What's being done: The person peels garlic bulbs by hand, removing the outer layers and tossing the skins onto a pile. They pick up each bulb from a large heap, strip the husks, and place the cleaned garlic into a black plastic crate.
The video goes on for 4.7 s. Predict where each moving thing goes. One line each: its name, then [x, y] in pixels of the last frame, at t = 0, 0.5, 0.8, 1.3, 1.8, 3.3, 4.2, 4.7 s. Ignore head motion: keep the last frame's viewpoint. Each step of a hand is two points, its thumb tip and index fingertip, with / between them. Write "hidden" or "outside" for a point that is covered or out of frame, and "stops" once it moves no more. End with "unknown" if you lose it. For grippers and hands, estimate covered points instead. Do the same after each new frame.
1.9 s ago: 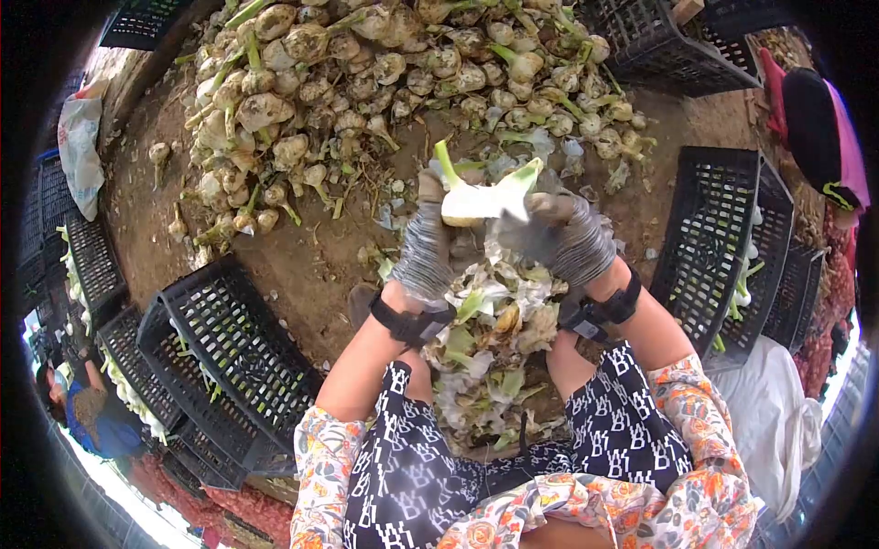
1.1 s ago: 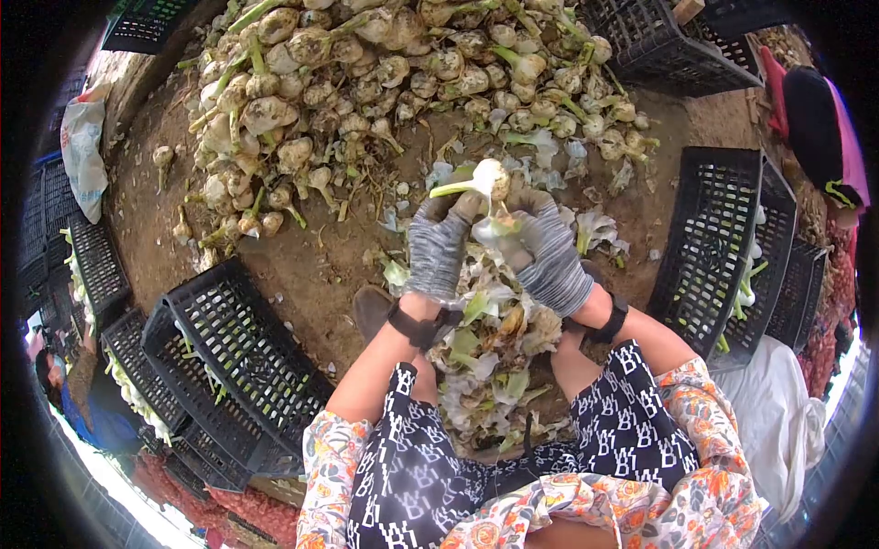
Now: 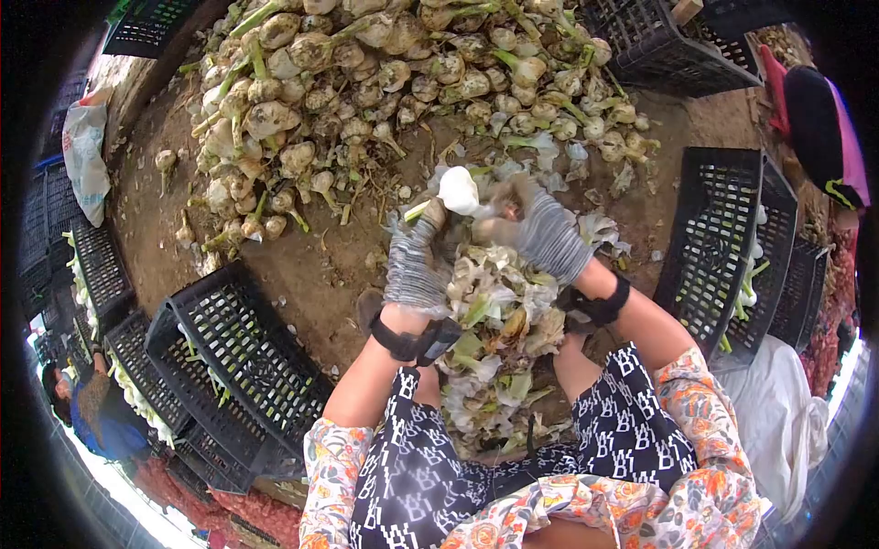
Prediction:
garlic bulb with green stem: [457, 191] [200, 384] hidden hidden hidden hidden hidden hidden
garlic bulb with short stem: [563, 129] [563, 129] [541, 154] [499, 200] [500, 200] [492, 219] stops
left hand: [433, 206]/[442, 193] [193, 386]/[188, 377] [245, 324]/[237, 307] [516, 232]/[486, 175] [512, 226]/[492, 173] [482, 221]/[482, 201] [454, 214]/[467, 202] [460, 210]/[475, 201]
right hand: [478, 231]/[489, 211] [564, 157]/[558, 136] [573, 136]/[573, 117] [513, 185]/[505, 176] [526, 196]/[518, 182] [526, 209]/[525, 190] [536, 262]/[525, 248] [506, 205]/[512, 192]

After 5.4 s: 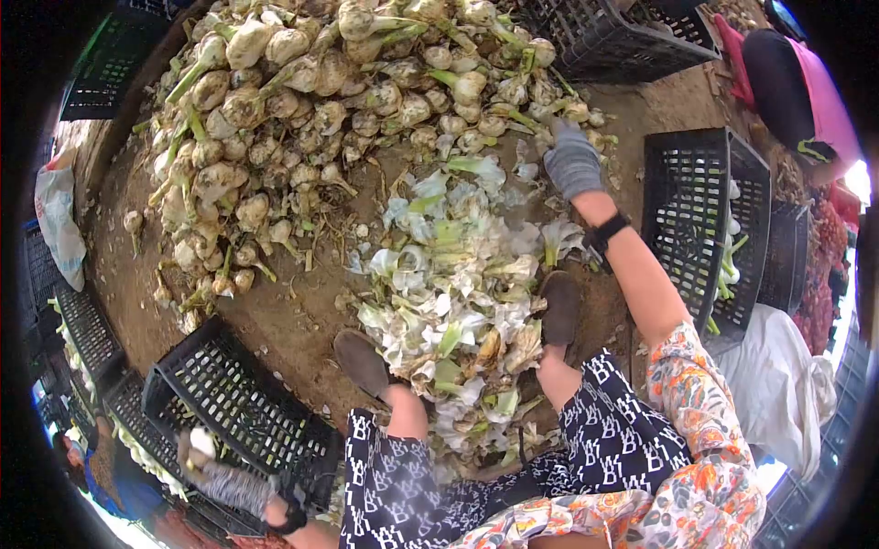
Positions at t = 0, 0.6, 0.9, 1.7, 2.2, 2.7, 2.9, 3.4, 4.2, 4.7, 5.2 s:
garlic bulb with long green stem: [545, 137] [490, 180] [437, 232] [430, 246] [448, 267] [407, 242] [421, 249] [430, 233] [382, 287] [231, 460] hidden
small garlic bulb with pale stem: hidden hidden hidden [467, 145] [467, 145] [467, 145] [467, 145] [467, 145] [467, 145] [467, 145] [444, 223]
left hand: [189, 439]/[174, 424] [424, 296]/[372, 234] [461, 263]/[418, 208] [427, 259]/[404, 232] [436, 276]/[430, 253] [387, 259]/[403, 235] [398, 260]/[419, 240] [399, 235]/[415, 225] [357, 283]/[368, 264] [206, 470]/[189, 471] [442, 264]/[413, 213]
right hand: [549, 143]/[554, 120] [514, 184]/[503, 167] [456, 220]/[453, 210] [462, 252]/[456, 227] [480, 224]/[472, 216] [486, 345]/[457, 312] [460, 273]/[462, 219] [552, 206]/[511, 189] [445, 259]/[449, 245] [493, 148]/[498, 124] [443, 212]/[438, 200]

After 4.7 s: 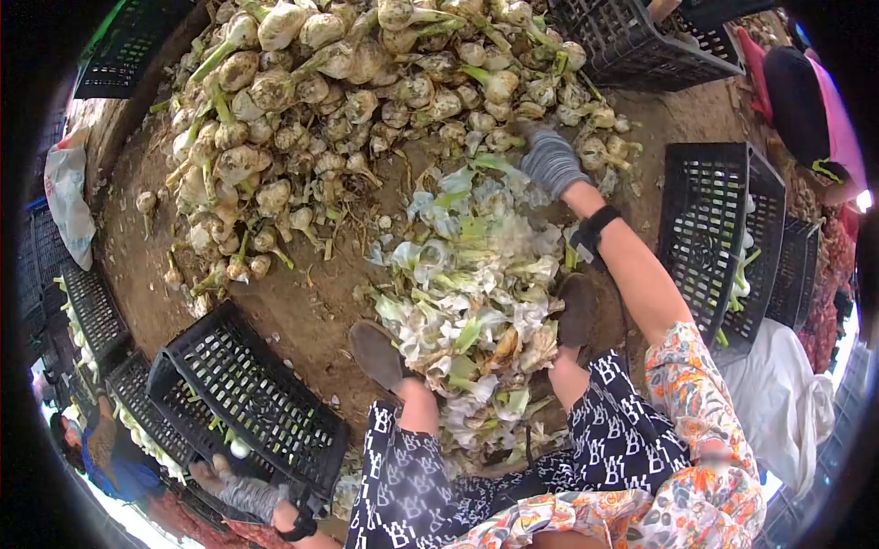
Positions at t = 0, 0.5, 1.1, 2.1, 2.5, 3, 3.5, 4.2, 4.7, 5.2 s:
small garlic bulb with pale stem: [499, 140] [469, 220] [468, 235] [461, 227] [444, 226] [455, 225] [458, 229] [457, 217] [473, 245] [444, 227]
left hand: [212, 458]/[195, 457] [473, 260]/[446, 208] [453, 262]/[459, 234] [472, 260]/[441, 212] [416, 225]/[452, 229] [451, 254]/[444, 218] [444, 248]/[431, 225] [433, 243]/[428, 220] [449, 269]/[453, 246] [410, 252]/[433, 231]
right hand: [521, 147]/[526, 124] [479, 210]/[472, 197] [491, 229]/[480, 216] [484, 237]/[476, 220] [482, 254]/[470, 242] [474, 248]/[469, 227] [476, 253]/[480, 248] [496, 253]/[484, 232] [531, 235]/[523, 220] [553, 315]/[528, 322]

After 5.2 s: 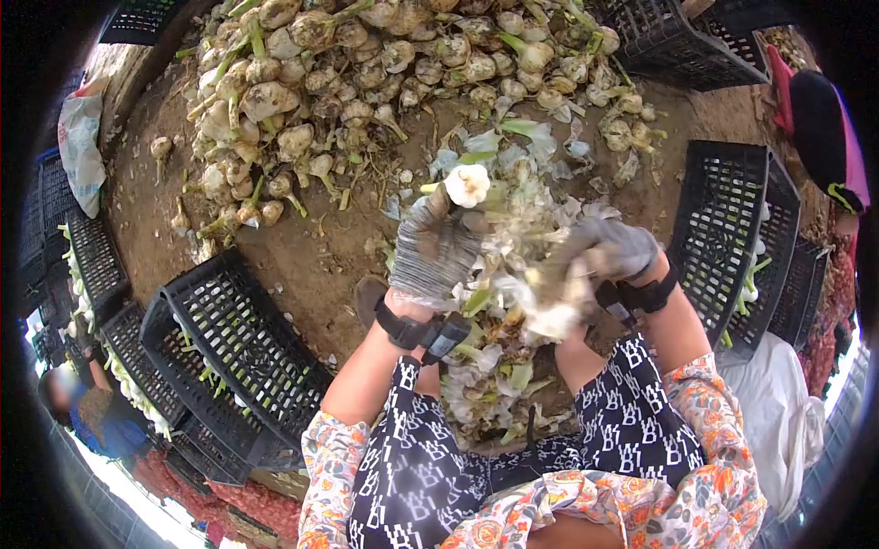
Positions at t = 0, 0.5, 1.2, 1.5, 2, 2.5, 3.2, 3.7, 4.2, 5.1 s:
small garlic bulb with pale stem: [467, 185] [219, 369] hidden hidden hidden hidden hidden hidden hidden hidden
small garlic bulb with thin stem: hidden hidden hidden [473, 163] [478, 178] [471, 168] [468, 181] [481, 200] [476, 210] [474, 208]
left hand: [436, 194]/[461, 177] [205, 375]/[202, 355] [457, 202]/[424, 163] [491, 189]/[458, 141] [497, 203]/[471, 153] [484, 179]/[460, 146] [458, 183]/[455, 166] [482, 212]/[473, 177] [488, 208]/[465, 182] [459, 201]/[462, 189]
right hand: [582, 266]/[552, 277] [549, 148]/[542, 130] [485, 117]/[494, 105] [492, 140]/[486, 139] [505, 159]/[497, 158] [499, 171]/[490, 153] [505, 186]/[504, 177] [510, 189]/[507, 167] [498, 214]/[507, 182] [490, 197]/[487, 188]

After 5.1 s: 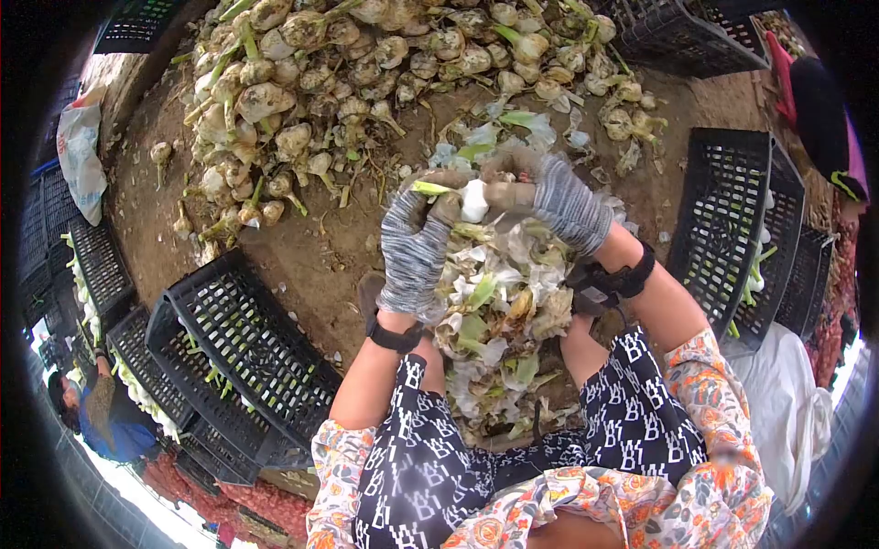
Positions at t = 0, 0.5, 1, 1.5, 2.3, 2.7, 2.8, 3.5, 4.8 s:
small garlic bulb with thin stem: [471, 200] [477, 203] [476, 197] [484, 215] [480, 208] [468, 206] [453, 203] [332, 242] hidden
small garlic bulb: [510, 84] [510, 84] [510, 84] [510, 84] [510, 84] [510, 84] [510, 84] [510, 84] [459, 174]
left hand: [455, 195]/[458, 182] [462, 205]/[461, 187] [467, 209]/[469, 194] [465, 207]/[471, 193] [465, 208]/[469, 201] [448, 205]/[452, 194] [428, 204]/[434, 189] [314, 230]/[325, 217] [465, 190]/[446, 150]
right hand: [486, 189]/[484, 180] [505, 177]/[511, 156] [504, 194]/[504, 165] [498, 198]/[493, 186] [496, 205]/[496, 196] [498, 211]/[498, 198] [502, 211]/[502, 194] [471, 166]/[465, 157] [472, 161]/[469, 155]

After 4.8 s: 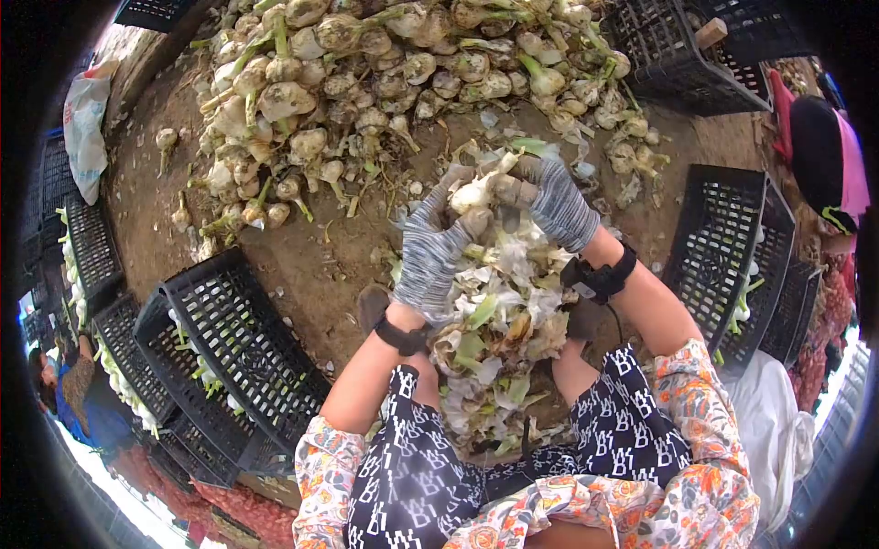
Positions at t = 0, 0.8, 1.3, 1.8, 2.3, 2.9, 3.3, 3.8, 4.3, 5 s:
small garlic bulb: [471, 196] [485, 201] [481, 230] [416, 227] hidden hidden hidden hidden hidden hidden
large garlic bulb with thick green stem: [547, 82] [547, 82] [547, 82] [547, 82] [554, 79] [530, 173] [490, 200] [487, 202] [482, 201] [489, 207]
left hand: [489, 216]/[471, 174] [496, 212]/[481, 185] [464, 226]/[469, 209] [392, 222]/[393, 202] [208, 379]/[177, 380] [484, 219]/[470, 188] [519, 234]/[474, 169] [468, 200]/[479, 180] [468, 189]/[473, 182] [451, 180]/[499, 205]
right hand: [495, 187]/[490, 180] [510, 215]/[504, 188] [535, 173]/[517, 181] [532, 233]/[525, 205] [534, 83]/[554, 62] [528, 152]/[541, 143] [509, 175]/[506, 179] [524, 202]/[512, 186] [519, 219]/[523, 199] [521, 227]/[519, 195]

